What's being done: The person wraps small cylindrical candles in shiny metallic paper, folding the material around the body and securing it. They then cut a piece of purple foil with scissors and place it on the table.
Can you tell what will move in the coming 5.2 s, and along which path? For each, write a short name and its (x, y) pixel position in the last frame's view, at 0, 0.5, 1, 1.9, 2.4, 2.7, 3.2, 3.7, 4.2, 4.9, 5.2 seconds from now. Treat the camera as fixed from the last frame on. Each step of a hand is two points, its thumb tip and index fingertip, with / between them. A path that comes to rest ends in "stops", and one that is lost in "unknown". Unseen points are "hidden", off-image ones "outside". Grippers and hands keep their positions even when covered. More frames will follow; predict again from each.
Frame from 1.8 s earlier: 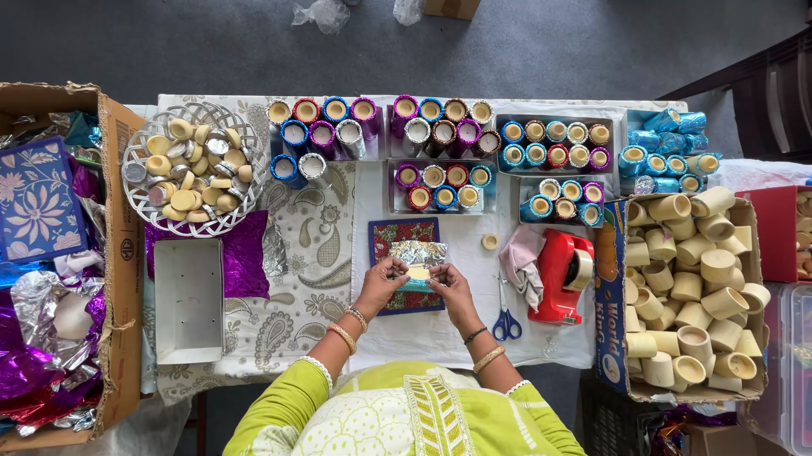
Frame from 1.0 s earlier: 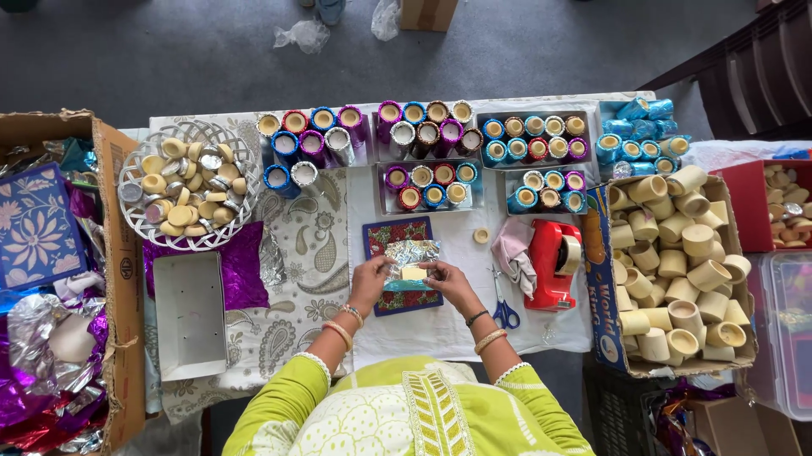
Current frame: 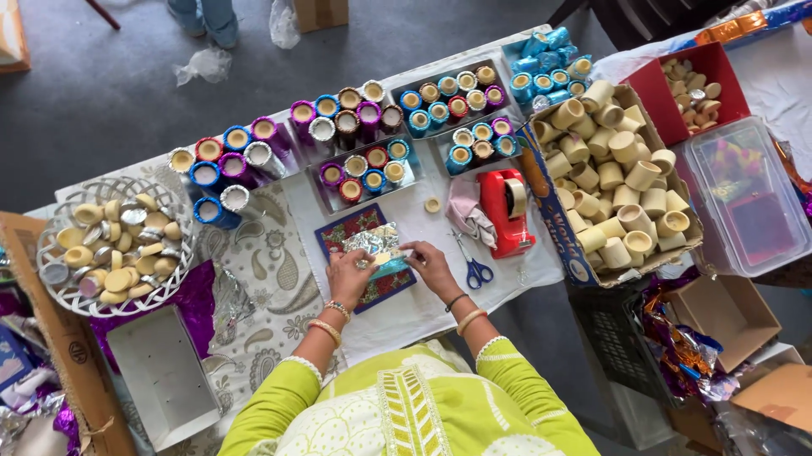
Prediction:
left hand: (378, 269)/(371, 261) (378, 266)/(371, 258) (377, 265)/(370, 258) (379, 265)/(372, 258) (379, 265)/(373, 259) (379, 265)/(373, 260) (378, 264)/(374, 257) (377, 264)/(369, 255) (377, 262)/(367, 257) (374, 262)/(370, 256) (358, 251)/(356, 248)
right hand: (406, 261)/(401, 248) (529, 263)/(533, 255) (534, 263)/(535, 263) (428, 266)/(431, 258) (384, 265)/(384, 254) (388, 265)/(389, 256) (384, 267)/(382, 261) stops

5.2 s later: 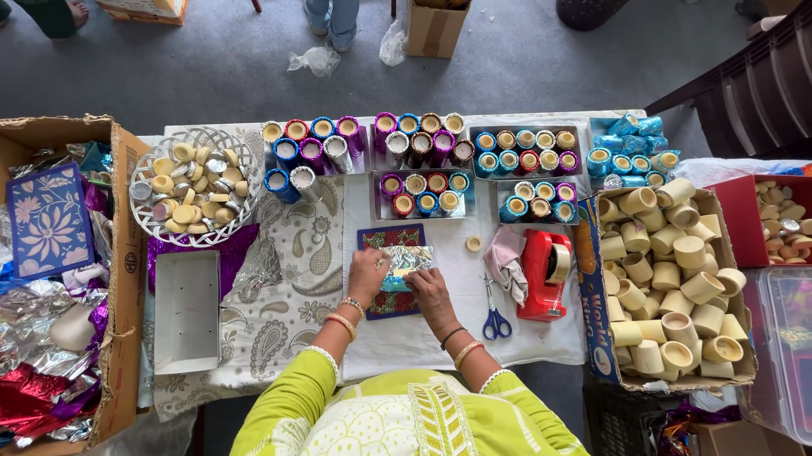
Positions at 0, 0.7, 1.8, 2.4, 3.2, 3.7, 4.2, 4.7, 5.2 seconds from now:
blue and silver foil wrapper: (406, 266) (402, 269) (393, 278) (396, 277) (400, 277) (410, 279) stops
piece of clear tape: hidden hidden hidden hidden hidden hidden hidden (551, 289) (551, 310)
left hand: (389, 262)/(388, 258) (392, 260)/(392, 252) (388, 281)/(388, 275) (386, 276)/(390, 278) (390, 289)/(399, 274) (390, 289)/(399, 276) (385, 287)/(396, 274) stops
right hand: (408, 286)/(405, 277) (410, 288)/(403, 271) (404, 291)/(398, 275) (404, 290)/(404, 276) (407, 289)/(404, 280) (421, 291)/(434, 285) (572, 308)/(571, 303) (554, 294)/(555, 294) (556, 308)/(566, 305)

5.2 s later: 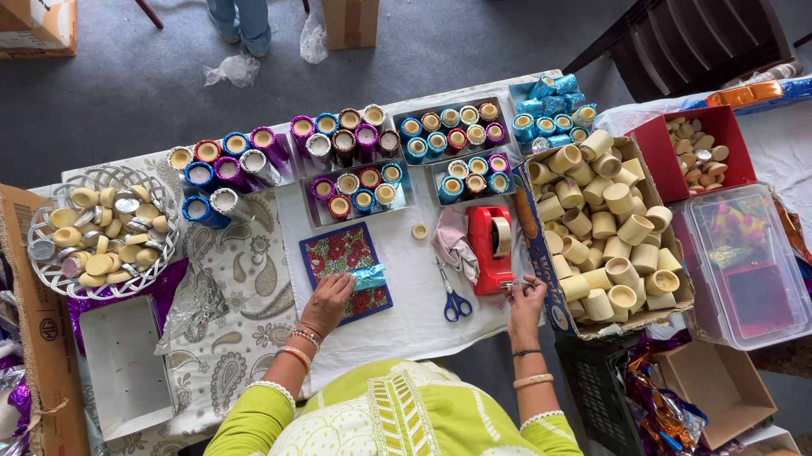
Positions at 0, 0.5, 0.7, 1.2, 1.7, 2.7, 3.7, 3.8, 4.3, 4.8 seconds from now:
blue and silver foil wrapper: (365, 277) (366, 277) (365, 277) (369, 279) (363, 280) (362, 279) (369, 276) (367, 273) (369, 261) (363, 266)
cream cylindrical candle: hidden hidden hidden hidden hidden hidden hidden hidden (375, 248) (362, 258)
piece of clear tape: (513, 284) (512, 290) (507, 285) (481, 314) (369, 274) hidden hidden hidden hidden hidden
left hand: (343, 291)/(354, 277) (343, 289)/(354, 276) (342, 290)/(353, 277) (346, 290)/(357, 278) (348, 291)/(356, 278) (346, 292)/(353, 285) (347, 289)/(358, 269) (350, 290)/(357, 263) (368, 282)/(355, 252) (358, 275)/(352, 253)
right hand: (516, 281)/(526, 276) (518, 290)/(530, 287) (511, 292)/(518, 289) (486, 309)/(487, 307) (370, 273)/(372, 272) (361, 277)/(372, 265) (368, 280)/(387, 266) (380, 275)/(395, 269) (374, 275)/(380, 261) (375, 271)/(372, 252)

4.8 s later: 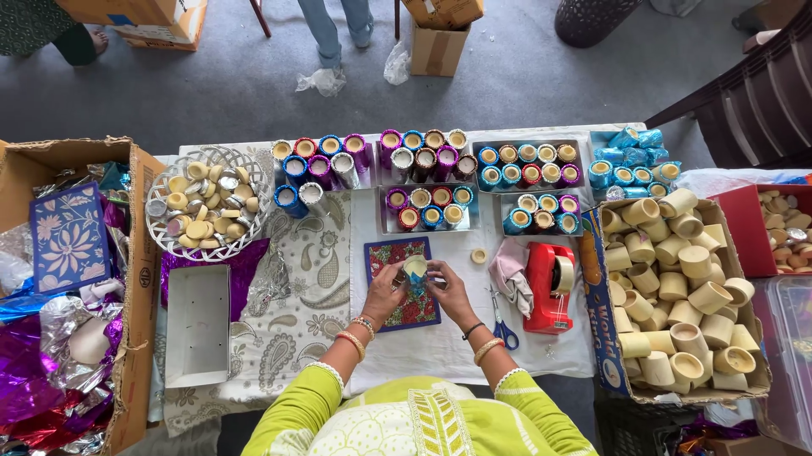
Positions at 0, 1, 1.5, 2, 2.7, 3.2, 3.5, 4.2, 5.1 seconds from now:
left hand: (409, 283)/(407, 261) (411, 278)/(406, 271) (413, 282)/(409, 270) (407, 278)/(407, 260) (411, 278)/(410, 263) (408, 285)/(415, 271) stops
right hand: (425, 283)/(425, 263) (417, 285)/(426, 264) (414, 283)/(427, 270) (416, 283)/(426, 270) (413, 282)/(418, 261) (426, 271)/(422, 261) (421, 272)/(413, 261) (419, 285)/(414, 276) (484, 305)/(484, 293)

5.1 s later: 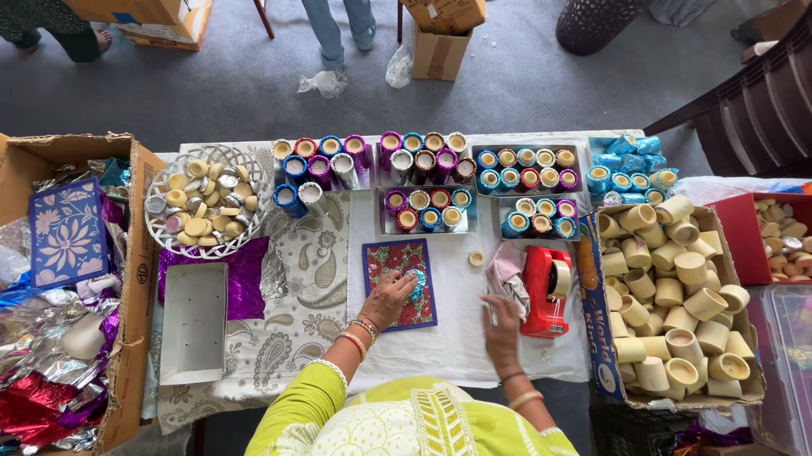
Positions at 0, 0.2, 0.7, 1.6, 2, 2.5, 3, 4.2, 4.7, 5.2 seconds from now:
piece of clear tape: hidden hidden (552, 303) (552, 322) (550, 329) (547, 324) (534, 342) (416, 274) hidden hidden
right hand: (484, 310)/(483, 297) (552, 327)/(556, 318) (557, 313)/(558, 309) (561, 319)/(561, 316) (559, 329)/(563, 329) (554, 329)/(553, 327) (542, 340)/(541, 340) (415, 276)/(416, 277) (413, 280)/(429, 266) (415, 278)/(430, 268)

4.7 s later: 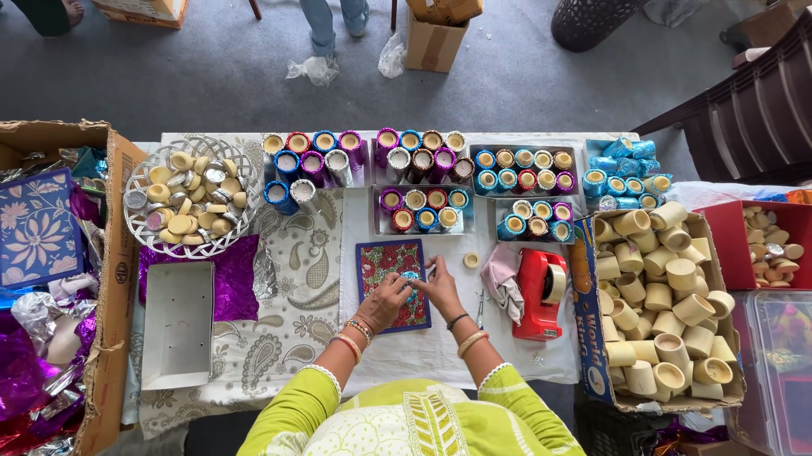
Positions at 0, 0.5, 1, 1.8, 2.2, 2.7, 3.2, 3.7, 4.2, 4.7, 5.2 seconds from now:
left hand: (398, 295)/(408, 287) (409, 295)/(411, 272) (422, 302)/(422, 265) (410, 292)/(410, 264) (408, 290)/(409, 265) (403, 280)/(409, 268) (406, 280)/(405, 265) (407, 294)/(409, 288) stops
right hand: (411, 281)/(427, 267) (413, 279)/(429, 269) (425, 284)/(432, 282) (418, 290)/(426, 264) (430, 291)/(413, 276) (418, 287)/(417, 276) (417, 286)/(411, 271) (417, 285)/(415, 271) (507, 310)/(510, 305) (566, 323)/(564, 316) (565, 320)/(561, 319)

